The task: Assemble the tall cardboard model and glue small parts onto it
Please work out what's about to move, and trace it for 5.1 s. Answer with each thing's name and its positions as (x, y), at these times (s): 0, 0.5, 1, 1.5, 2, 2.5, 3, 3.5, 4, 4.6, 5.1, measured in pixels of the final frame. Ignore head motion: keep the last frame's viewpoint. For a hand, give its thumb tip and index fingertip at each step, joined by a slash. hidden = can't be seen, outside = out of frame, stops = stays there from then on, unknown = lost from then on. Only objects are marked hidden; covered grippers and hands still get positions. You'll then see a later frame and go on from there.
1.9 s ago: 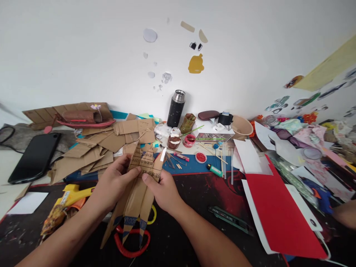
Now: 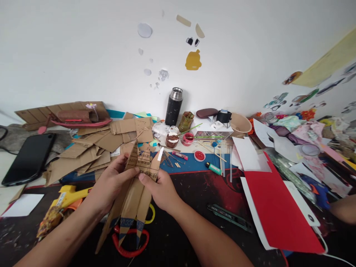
folded cardboard model with pointed ends: (135, 193) (136, 194) (137, 196) (137, 195) (132, 174) (127, 176) (110, 166) (111, 165) (113, 158) (121, 161) (118, 165)
left hand: (144, 167)/(140, 158) (146, 168)/(141, 158) (147, 170)/(140, 159) (147, 167)/(141, 157) (133, 154)/(139, 161) (131, 154)/(138, 158) (117, 147)/(111, 146) (102, 145)/(111, 143) (114, 158)/(127, 147) (134, 163)/(133, 152) (130, 157)/(127, 153)
right hand: (136, 175)/(135, 168) (137, 174)/(132, 166) (135, 174)/(131, 167) (136, 174)/(130, 168) (132, 176)/(135, 182) (127, 184)/(127, 184) (110, 209)/(125, 176) (119, 202)/(129, 175) (125, 190)/(129, 173) (125, 187)/(129, 176) (124, 190)/(125, 180)

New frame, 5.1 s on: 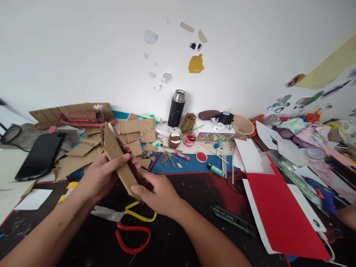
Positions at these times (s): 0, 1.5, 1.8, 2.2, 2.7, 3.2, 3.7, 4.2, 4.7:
folded cardboard model with pointed ends: (122, 163) (129, 168) (132, 168) (131, 168) (129, 169) (123, 172) (124, 175) stops
left hand: (135, 155)/(131, 152) (142, 157)/(135, 155) (146, 158)/(140, 153) (146, 160)/(138, 159) (145, 159)/(139, 160) (138, 156)/(130, 157) (140, 154)/(129, 167) (139, 155)/(128, 166) (137, 153)/(124, 166)
right hand: (128, 188)/(128, 179) (122, 196)/(127, 176) (122, 197)/(128, 183) (120, 198)/(128, 189) (121, 197)/(128, 185) (118, 203)/(129, 189) (123, 197)/(128, 191) (123, 196)/(128, 190) (114, 208)/(125, 188)

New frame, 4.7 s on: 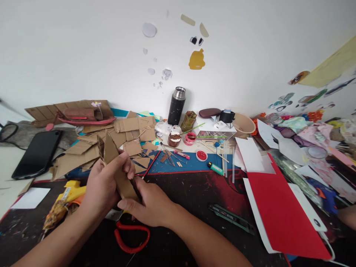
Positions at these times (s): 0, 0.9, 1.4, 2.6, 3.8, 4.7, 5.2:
folded cardboard model with pointed ends: (120, 174) (120, 175) (120, 175) (128, 168) (127, 169) (128, 170) (129, 171)
left hand: (135, 151)/(123, 165) (135, 153)/(125, 162) (137, 155)/(127, 162) (134, 158)/(128, 153) (135, 154)/(133, 152) (145, 157)/(139, 153) (143, 157)/(141, 155)
right hand: (113, 207)/(124, 187) (111, 211)/(123, 185) (112, 210)/(123, 185) (131, 180)/(134, 174) (132, 177)/(128, 175) (128, 181)/(131, 181) (126, 183)/(132, 186)

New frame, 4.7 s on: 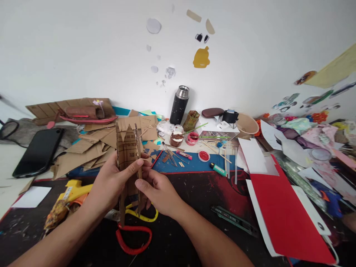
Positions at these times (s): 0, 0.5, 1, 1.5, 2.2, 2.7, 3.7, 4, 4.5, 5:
folded cardboard model with pointed ends: (130, 171) (132, 171) (132, 171) (131, 172) (134, 172) (141, 175) (149, 178) (151, 177) (157, 168) (136, 169)
left hand: (148, 158)/(141, 153) (146, 157)/(144, 155) (146, 158)/(144, 155) (149, 160)/(144, 157) (148, 160)/(142, 154) (152, 171)/(151, 161) (152, 185)/(154, 169) (150, 184)/(155, 165) (150, 180)/(156, 156) (142, 166)/(136, 160)
right hand: (130, 182)/(133, 181) (128, 183)/(133, 186) (127, 184)/(133, 188) (126, 184)/(133, 190) (150, 161)/(152, 169) (150, 165)/(156, 171) (152, 166)/(158, 173) (153, 166)/(155, 170) (152, 169)/(152, 161) (147, 167)/(153, 172)

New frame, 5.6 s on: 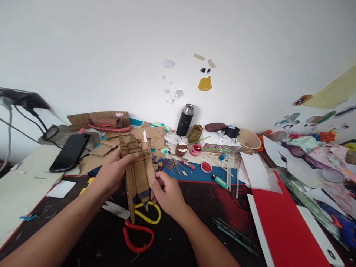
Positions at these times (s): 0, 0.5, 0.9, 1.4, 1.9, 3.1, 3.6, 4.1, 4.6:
folded cardboard model with pointed ends: (138, 169) (138, 171) (135, 173) (138, 194) (140, 198) stops
left hand: (142, 156)/(139, 147) (142, 153)/(136, 146) (140, 156)/(135, 149) (151, 171)/(150, 162) (154, 171)/(152, 165) stops
right hand: (147, 179)/(151, 184) (147, 185)/(147, 187) (140, 190)/(143, 191) (158, 168)/(158, 174) (157, 169)/(161, 174) (156, 173)/(157, 173) (155, 175)/(154, 173) (154, 176)/(153, 175) (155, 174)/(156, 175)

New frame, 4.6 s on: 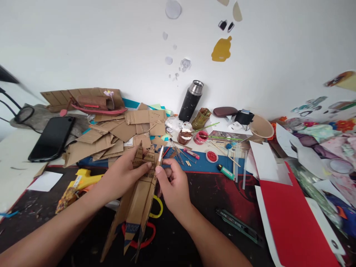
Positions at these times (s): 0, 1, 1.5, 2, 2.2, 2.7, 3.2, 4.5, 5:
folded cardboard model with pointed ends: (139, 196) (129, 197) (129, 201) (133, 200) (134, 200) (137, 200) (136, 198) (130, 207) (134, 207)
left hand: (155, 161)/(151, 157) (157, 165)/(154, 158) (158, 175)/(158, 169) (156, 181)/(157, 174) (156, 183)/(156, 176) (155, 179)/(153, 169) (156, 178)/(159, 168) (154, 174)/(153, 167) (159, 171)/(156, 162)
right hand: (155, 167)/(157, 167) (161, 160)/(159, 169) (154, 166)/(160, 171) (151, 172)/(159, 177) (155, 171)/(158, 177) (158, 169)/(159, 176) (159, 169)/(160, 177) (164, 169)/(158, 178) (172, 158)/(162, 170)

